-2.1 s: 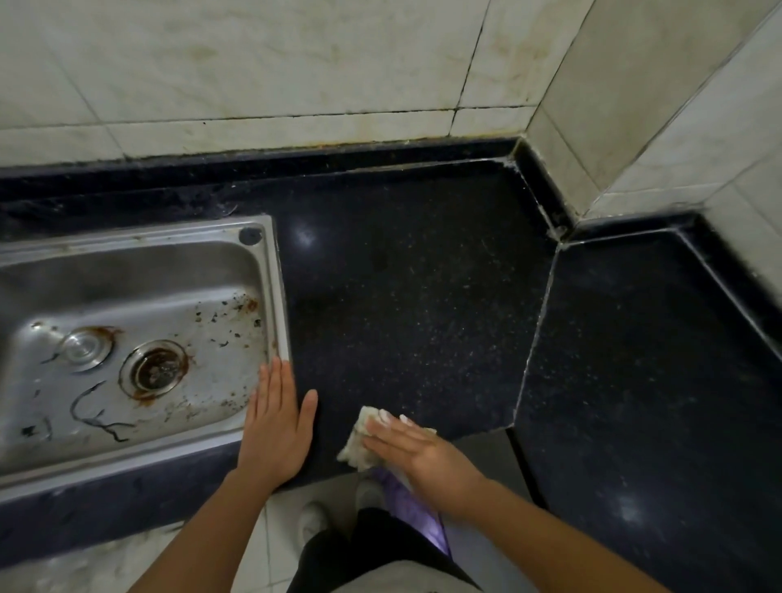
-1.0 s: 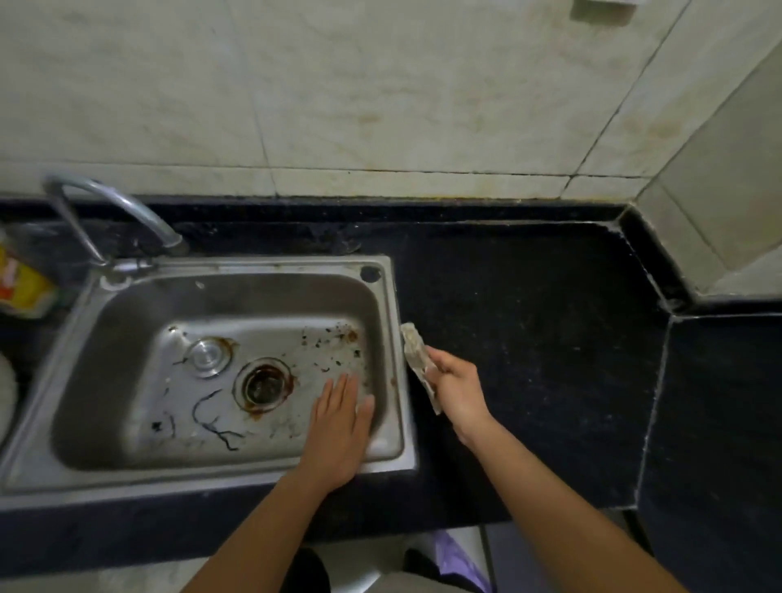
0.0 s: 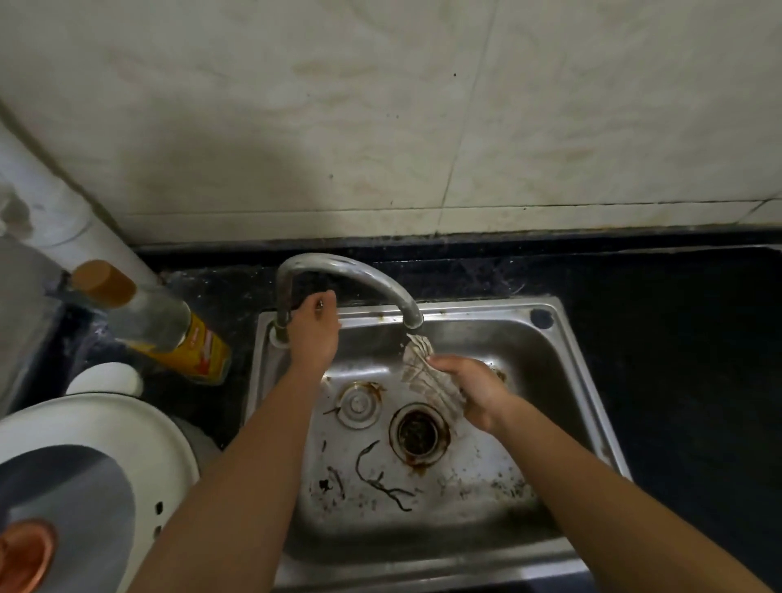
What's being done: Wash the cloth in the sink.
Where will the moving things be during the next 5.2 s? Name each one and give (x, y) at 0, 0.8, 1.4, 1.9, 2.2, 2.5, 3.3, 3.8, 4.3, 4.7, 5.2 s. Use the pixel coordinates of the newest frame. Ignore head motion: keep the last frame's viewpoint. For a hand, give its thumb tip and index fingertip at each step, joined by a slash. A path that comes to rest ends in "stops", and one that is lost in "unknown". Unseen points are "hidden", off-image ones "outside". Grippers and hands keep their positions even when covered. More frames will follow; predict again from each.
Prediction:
white cleaning cloth: (428, 377) (404, 368) (398, 366) (402, 359) (408, 359) (411, 363) (417, 366) (400, 366) (409, 369) (412, 363) (409, 372)
chrome faucet handle: (319, 307) (322, 321) stops
left hand: (331, 292)/(331, 294) (330, 320)/(341, 317) (389, 347)/(397, 355) (387, 352)/(397, 347) (403, 364)/(403, 350) (403, 350)/(406, 348) (400, 339)/(413, 355) (399, 343)/(414, 350) (401, 336)/(410, 347) (402, 335)/(411, 345) (404, 350)/(410, 347)
right hand: (429, 362)/(416, 366) (404, 347)/(391, 355) (406, 381)/(400, 362) (424, 359)/(415, 362) (422, 357)/(419, 351) (422, 345)/(413, 350) (424, 360)/(416, 350) (416, 338)/(412, 350) (418, 326)/(410, 350) (429, 358)/(422, 354) (416, 344)/(407, 347)

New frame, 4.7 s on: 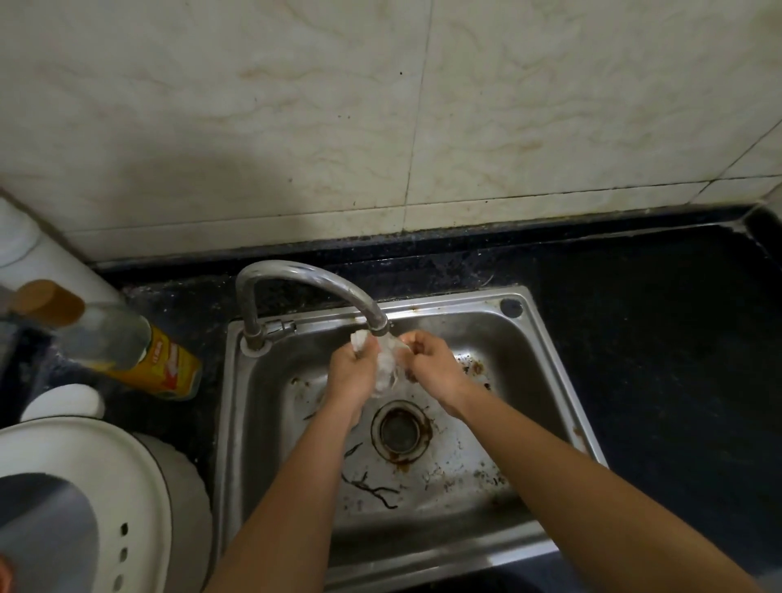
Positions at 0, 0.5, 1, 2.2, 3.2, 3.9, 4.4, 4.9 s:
white cleaning cloth: (384, 361) (382, 370) (383, 382) (382, 374) (371, 363) (367, 369) (380, 367) (385, 393)
left hand: (372, 333)/(382, 343) (375, 349)/(381, 345) (368, 343)/(380, 349) (370, 328)/(376, 344) (343, 318)/(372, 340) (359, 351)/(380, 352) (366, 344)/(382, 348) (374, 339)/(389, 354)
right hand: (401, 355)/(393, 351) (387, 342)/(378, 345) (384, 348)/(378, 354) (378, 340)/(370, 358) (382, 315)/(382, 358) (392, 355)/(376, 358) (401, 323)/(396, 339) (379, 331)/(391, 368)

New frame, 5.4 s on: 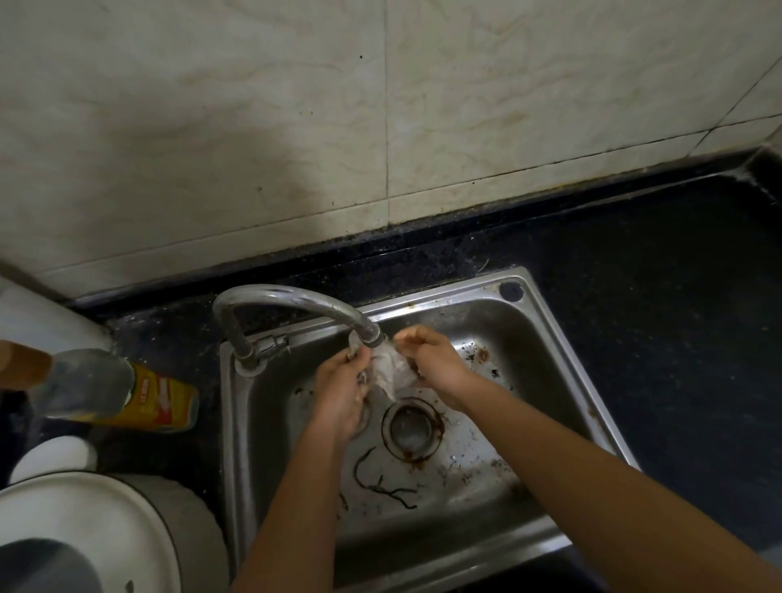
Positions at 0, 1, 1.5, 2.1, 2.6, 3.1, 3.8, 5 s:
white cleaning cloth: (386, 368) (397, 343) (386, 346) (376, 349) (389, 342) (376, 354) (372, 351) (362, 370)
left hand: (369, 348)/(381, 347) (376, 350)/(382, 346) (363, 331)/(370, 350) (363, 334)/(375, 347) (359, 325)/(380, 343) (355, 336)/(378, 339) (360, 347)/(375, 349) (357, 341)/(378, 356)
right hand: (397, 341)/(389, 343) (392, 352)/(384, 351) (380, 364)/(388, 361) (371, 318)/(383, 359) (368, 362)/(369, 355) (366, 332)/(380, 364) (371, 323)/(378, 351) (366, 346)/(375, 370)

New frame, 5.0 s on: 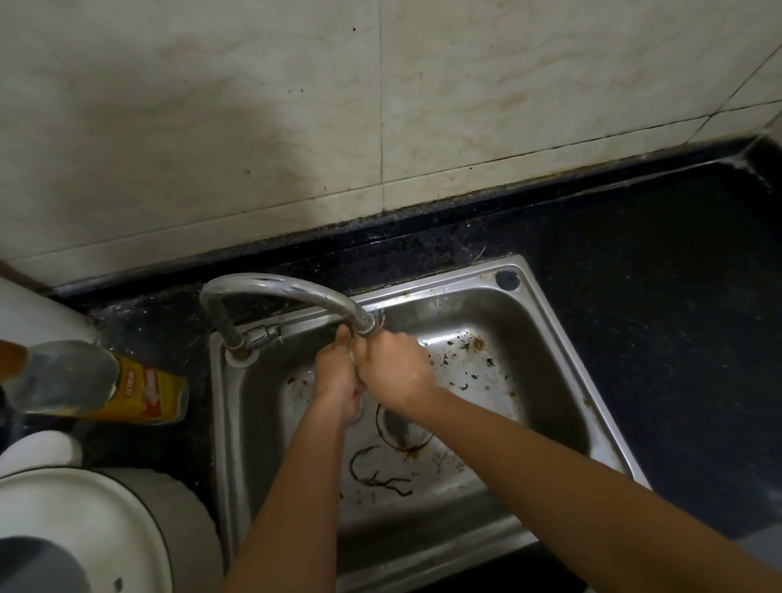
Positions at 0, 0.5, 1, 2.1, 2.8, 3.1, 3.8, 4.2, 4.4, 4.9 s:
white cleaning cloth: (357, 361) (366, 353) (369, 350) (368, 356) (380, 357) (377, 369) (370, 398) (372, 392) (378, 372) (362, 359)
left hand: (351, 331)/(373, 346) (352, 346)/(349, 335) (353, 330)/(362, 328) (375, 324)/(382, 337) (365, 341)/(372, 337) (373, 330)/(380, 342) (346, 326)/(376, 347) (367, 330)/(385, 345) (363, 327)/(390, 347) (330, 321)/(345, 323)
right hand: (361, 336)/(369, 361) (375, 333)/(372, 329) (371, 318)/(379, 347) (369, 322)/(375, 355) (396, 367)/(386, 354) (378, 361)/(376, 361) (359, 334)/(367, 376) (373, 335)/(382, 376) (387, 309)/(385, 346) (376, 321)/(368, 330)

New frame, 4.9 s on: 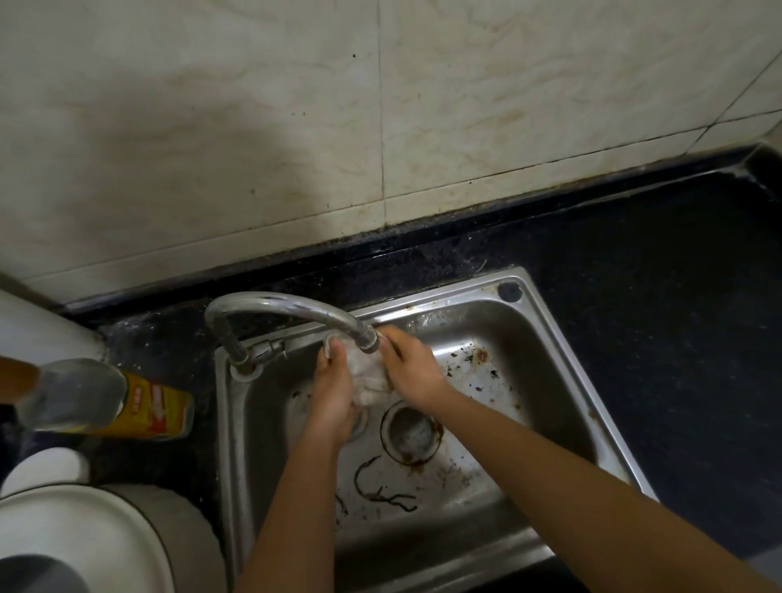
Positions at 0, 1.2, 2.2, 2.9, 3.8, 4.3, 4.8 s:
left hand: (333, 335)/(348, 337) (344, 353)/(358, 345) (350, 339)/(358, 331) (370, 341)/(387, 345) (348, 341)/(363, 359) (289, 359)/(282, 346) (280, 336)/(282, 336)
right hand: (378, 334)/(370, 344) (382, 341)/(374, 364) (380, 357)/(384, 358) (374, 330)/(381, 372) (375, 331)/(375, 366) (352, 348)/(360, 358) (348, 364)/(364, 376)

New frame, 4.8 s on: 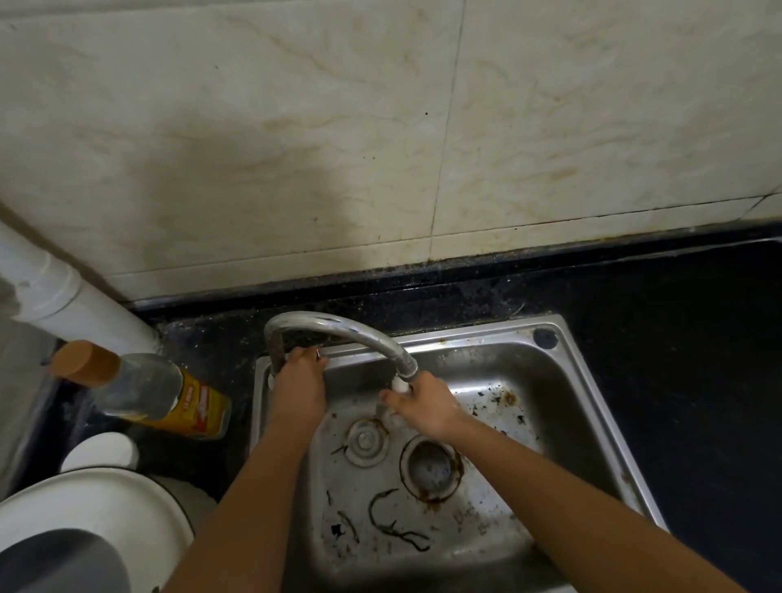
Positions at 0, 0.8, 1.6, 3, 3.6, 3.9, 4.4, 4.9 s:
white cleaning cloth: (400, 386) (425, 431) (465, 494) (487, 425) (464, 418) (461, 415) (490, 391) (486, 321)
chrome faucet handle: (315, 355) (319, 372) (319, 372) (319, 372) (319, 372) (319, 372) (319, 372) hidden
left hand: (320, 355)/(321, 355) (406, 406)/(424, 416) (483, 516)/(495, 492) (546, 465)/(515, 480) (460, 416)/(431, 411) (447, 391)/(433, 373) (484, 403)/(485, 367) (466, 283)/(468, 296)
right hand: (382, 391)/(396, 404) (444, 441)/(438, 426) (496, 468)/(472, 455) (473, 398)/(460, 363) (474, 420)/(498, 427) (466, 454)/(489, 454) (511, 419)/(492, 412) (521, 327)/(492, 302)

